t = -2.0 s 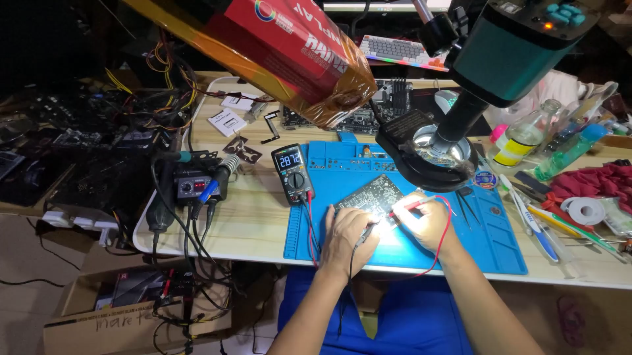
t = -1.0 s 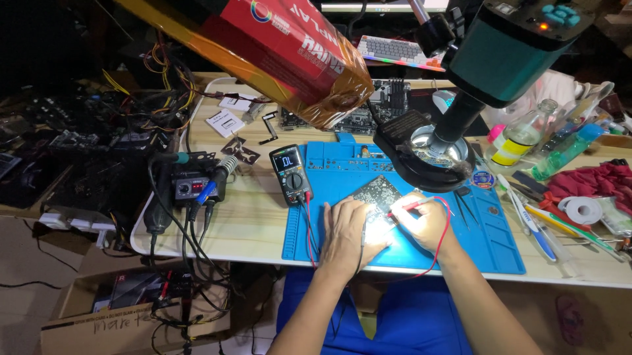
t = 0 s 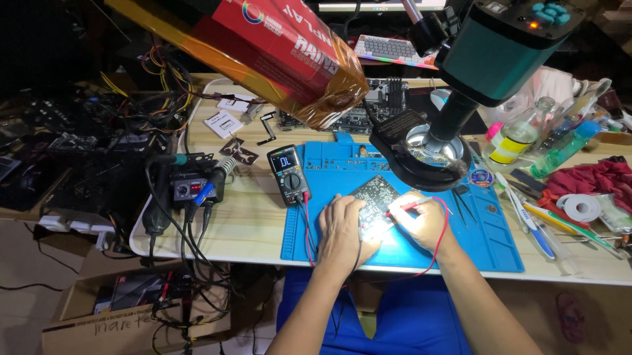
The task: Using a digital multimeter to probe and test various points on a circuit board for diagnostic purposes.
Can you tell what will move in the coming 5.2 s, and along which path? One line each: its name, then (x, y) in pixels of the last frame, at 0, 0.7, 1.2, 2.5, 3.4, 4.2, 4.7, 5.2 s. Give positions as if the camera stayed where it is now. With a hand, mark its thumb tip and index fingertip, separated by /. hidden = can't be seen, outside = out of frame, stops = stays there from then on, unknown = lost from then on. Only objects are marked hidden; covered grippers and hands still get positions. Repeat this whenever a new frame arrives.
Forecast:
left hand: (377, 240)/(364, 206) (377, 242)/(363, 211) (375, 243)/(363, 211) (368, 242)/(362, 212) (372, 243)/(363, 214) (370, 242)/(364, 215) (371, 242)/(363, 216) (370, 241)/(363, 223)

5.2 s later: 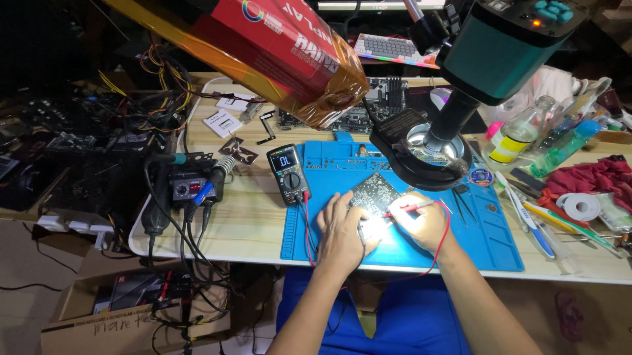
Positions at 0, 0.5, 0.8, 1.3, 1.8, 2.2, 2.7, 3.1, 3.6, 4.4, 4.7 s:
red multimeter probe: (406, 209) (406, 210) (406, 210) (407, 210) (407, 211) (415, 210) (435, 189) (432, 197) (437, 202) stops
black multimeter probe: (360, 234) (360, 234) (359, 233) (360, 234) (361, 234) (362, 235) (361, 233) (363, 242) (360, 246) stops
left hand: (370, 240)/(364, 222) (368, 239)/(365, 223) (372, 241)/(364, 222) (375, 241)/(364, 221) (375, 238)/(364, 220) (376, 233)/(364, 218) (378, 224)/(358, 221) (378, 228)/(360, 227) (371, 238)/(359, 231) (372, 241)/(359, 234) (372, 243)/(358, 235)
right hand: (389, 210)/(393, 208) (390, 212)/(393, 209) (390, 212)/(394, 209) (390, 213)/(394, 210) (389, 212)/(394, 210) (393, 205)/(398, 207) (420, 178)/(413, 182) (414, 184)/(406, 183) (421, 187)/(407, 185) (416, 191)/(404, 193) (416, 192)/(403, 194)

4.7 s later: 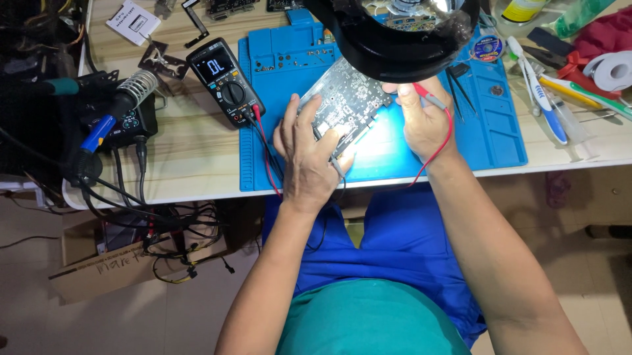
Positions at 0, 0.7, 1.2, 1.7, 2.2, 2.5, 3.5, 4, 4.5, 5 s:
black graphics card circuit board: (342, 106) (342, 106) (339, 113) (340, 125) (343, 105) stops
red multimeter probe: (427, 95) (426, 97) (412, 107) (405, 122) (397, 121) stops
black multimeter probe: (335, 165) (337, 166) (337, 170) (340, 172) (344, 155) stops
left hand: (352, 155)/(332, 149) (359, 150)/(335, 143) (354, 160)/(341, 149) (356, 165)/(344, 153) (358, 148)/(346, 137) (357, 145)/(346, 133) stops
right hand: (403, 80)/(386, 86) (404, 83)/(390, 88) (388, 95)/(383, 104) (388, 114)/(388, 99) (378, 122)/(377, 115) stops

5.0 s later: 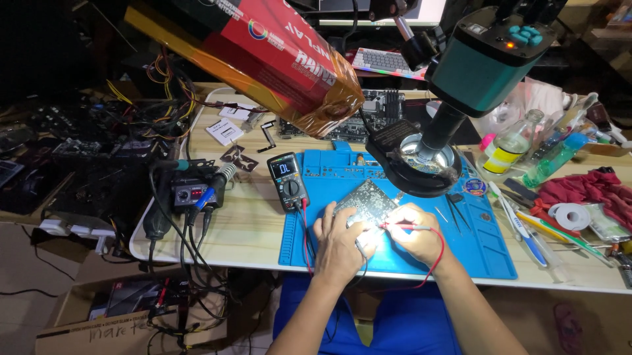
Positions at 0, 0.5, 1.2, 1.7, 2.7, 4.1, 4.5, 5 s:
black graphics card circuit board: (365, 208) (365, 211) (373, 226) (384, 220) (377, 209) stops
red multimeter probe: (405, 227) (408, 224) (424, 227) (428, 215) (426, 216) (428, 213) stops
black multimeter probe: (359, 248) (361, 250) (325, 243) (326, 239) (337, 231) (332, 226) (337, 225) (339, 227)
left hand: (371, 243)/(365, 232) (373, 244)/(364, 233) (360, 218)/(369, 216) (362, 227)/(368, 218) (355, 223)/(350, 215) (343, 216)/(324, 202) (346, 217)/(337, 191) (350, 219)/(343, 199)
right hand: (389, 227)/(391, 224) (391, 220)/(391, 218) (397, 216)/(402, 207) (400, 207)/(417, 174) (402, 203)/(404, 190) (411, 203)/(417, 185) (414, 204)/(422, 184) (417, 202)/(421, 184)

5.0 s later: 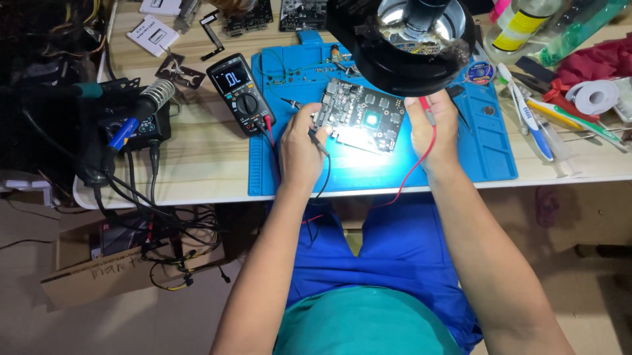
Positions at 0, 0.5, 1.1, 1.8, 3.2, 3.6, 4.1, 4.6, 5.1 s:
red multimeter probe: (427, 108) (444, 111) (553, 29) (515, 7) (511, 7) (513, 6) (512, 7) (530, 10) (426, 108)
left hand: (328, 128)/(318, 105) (327, 127)/(320, 105) (331, 128)/(323, 105) (322, 138)/(315, 122) stops
right hand: (409, 97)/(415, 71) (426, 94)/(436, 73) (476, 23)/outside (426, 12)/outside (409, 2)/outside (411, 1)/outside outside outside (417, 98)/(411, 85)

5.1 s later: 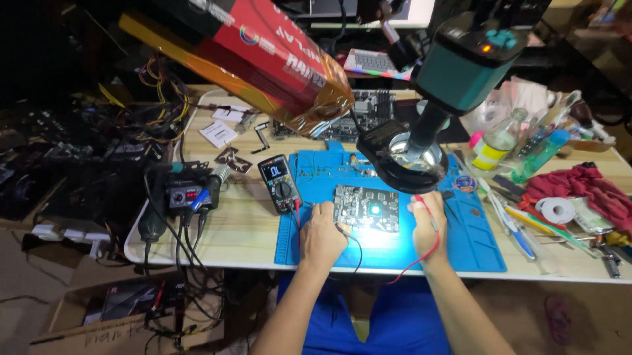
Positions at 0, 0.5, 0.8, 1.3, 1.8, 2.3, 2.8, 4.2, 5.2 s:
red multimeter probe: (425, 210) (398, 219) (396, 221) (395, 227) stops
right hand: (418, 202)/(412, 192) (388, 218)/(388, 209) (386, 222)/(384, 215) (385, 228)/(385, 221) stops

